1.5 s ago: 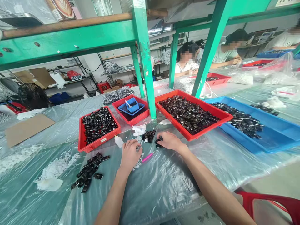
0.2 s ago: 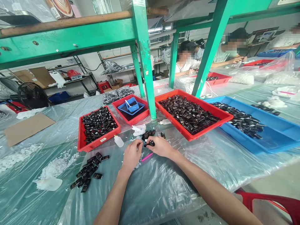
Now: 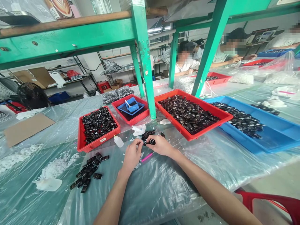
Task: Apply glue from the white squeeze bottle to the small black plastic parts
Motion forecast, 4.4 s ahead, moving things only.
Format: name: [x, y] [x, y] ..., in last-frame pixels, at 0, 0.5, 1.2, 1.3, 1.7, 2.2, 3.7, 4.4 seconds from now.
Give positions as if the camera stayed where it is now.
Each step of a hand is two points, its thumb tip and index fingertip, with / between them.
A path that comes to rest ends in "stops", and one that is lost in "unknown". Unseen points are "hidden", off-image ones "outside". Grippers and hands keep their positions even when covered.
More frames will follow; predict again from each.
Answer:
right hand: [147, 144]/[146, 144] [147, 145]/[145, 144] [146, 143]/[146, 143] [146, 143]/[146, 143] [145, 144]/[145, 145] [144, 142]/[146, 142] [146, 134]/[145, 138] [143, 139]/[145, 142]

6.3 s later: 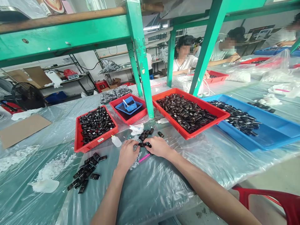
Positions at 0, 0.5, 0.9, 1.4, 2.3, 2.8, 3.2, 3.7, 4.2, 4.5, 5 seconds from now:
left hand: [138, 145]/[140, 145] [139, 145]/[141, 144] [139, 145]/[141, 144] [140, 146]/[140, 149] [137, 140]/[139, 140] stops
right hand: [146, 146]/[144, 143] [146, 147]/[145, 145] [147, 145]/[144, 144] [146, 144]/[144, 143] [145, 142]/[142, 142] [145, 142]/[142, 142] [144, 142]/[141, 142] [143, 142]/[142, 142] [140, 142]/[142, 143] [140, 143]/[142, 144] [140, 135]/[140, 143]

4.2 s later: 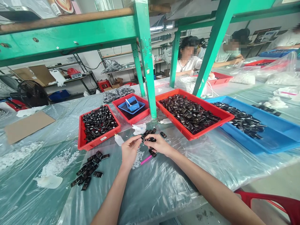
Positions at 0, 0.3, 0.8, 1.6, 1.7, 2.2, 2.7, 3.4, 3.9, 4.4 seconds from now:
left hand: [142, 138]/[141, 136] [143, 139]/[142, 137] [142, 138]/[142, 138] [152, 153]/[155, 150] [153, 153]/[154, 151] [146, 144]/[147, 147] [140, 141]/[142, 141] [138, 138]/[140, 139] stops
right hand: [143, 142]/[145, 143] [143, 143]/[145, 144] [144, 135]/[143, 143] [148, 133]/[150, 137] [148, 134]/[149, 138] [147, 135]/[148, 137] [147, 138]/[147, 139] [145, 138]/[146, 140] stops

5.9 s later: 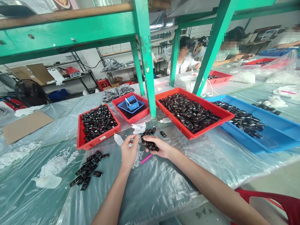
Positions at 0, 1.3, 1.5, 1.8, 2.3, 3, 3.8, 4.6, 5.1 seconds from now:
left hand: [139, 136]/[139, 136] [140, 146]/[143, 146] [139, 146]/[142, 146] [139, 146]/[141, 147] [138, 146]/[141, 147] [139, 144]/[143, 142] [140, 139]/[142, 137] [142, 139]/[143, 136] [142, 139]/[143, 135]

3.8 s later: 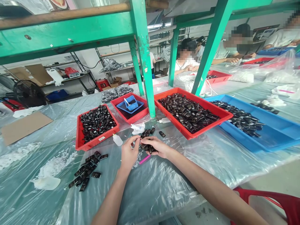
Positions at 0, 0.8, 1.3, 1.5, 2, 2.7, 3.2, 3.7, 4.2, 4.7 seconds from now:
bunch of small black plastic parts: [150, 148] [150, 147] [150, 147] [150, 146] [150, 146] [150, 145] [164, 138] [158, 138] [152, 140] [151, 140]
small black plastic part: [162, 134] [162, 134] [162, 134] [162, 134] [162, 134] [162, 134] [163, 132] [157, 135] [150, 139] [150, 140]
right hand: [140, 140]/[142, 144] [141, 139]/[141, 142] [141, 138]/[142, 141] [142, 138]/[143, 141] [141, 138]/[143, 141] [143, 138]/[143, 140] [162, 135]/[163, 136] [158, 137]/[159, 135] [147, 142]/[147, 141] [146, 142]/[145, 141]

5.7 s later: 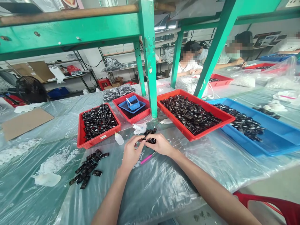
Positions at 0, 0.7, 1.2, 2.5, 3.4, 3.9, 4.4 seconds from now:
left hand: [144, 140]/[146, 137] [145, 139]/[145, 137] [143, 138]/[143, 136] [142, 143]/[145, 142] [138, 137]/[140, 134] [138, 136]/[136, 137] [140, 137]/[138, 138]

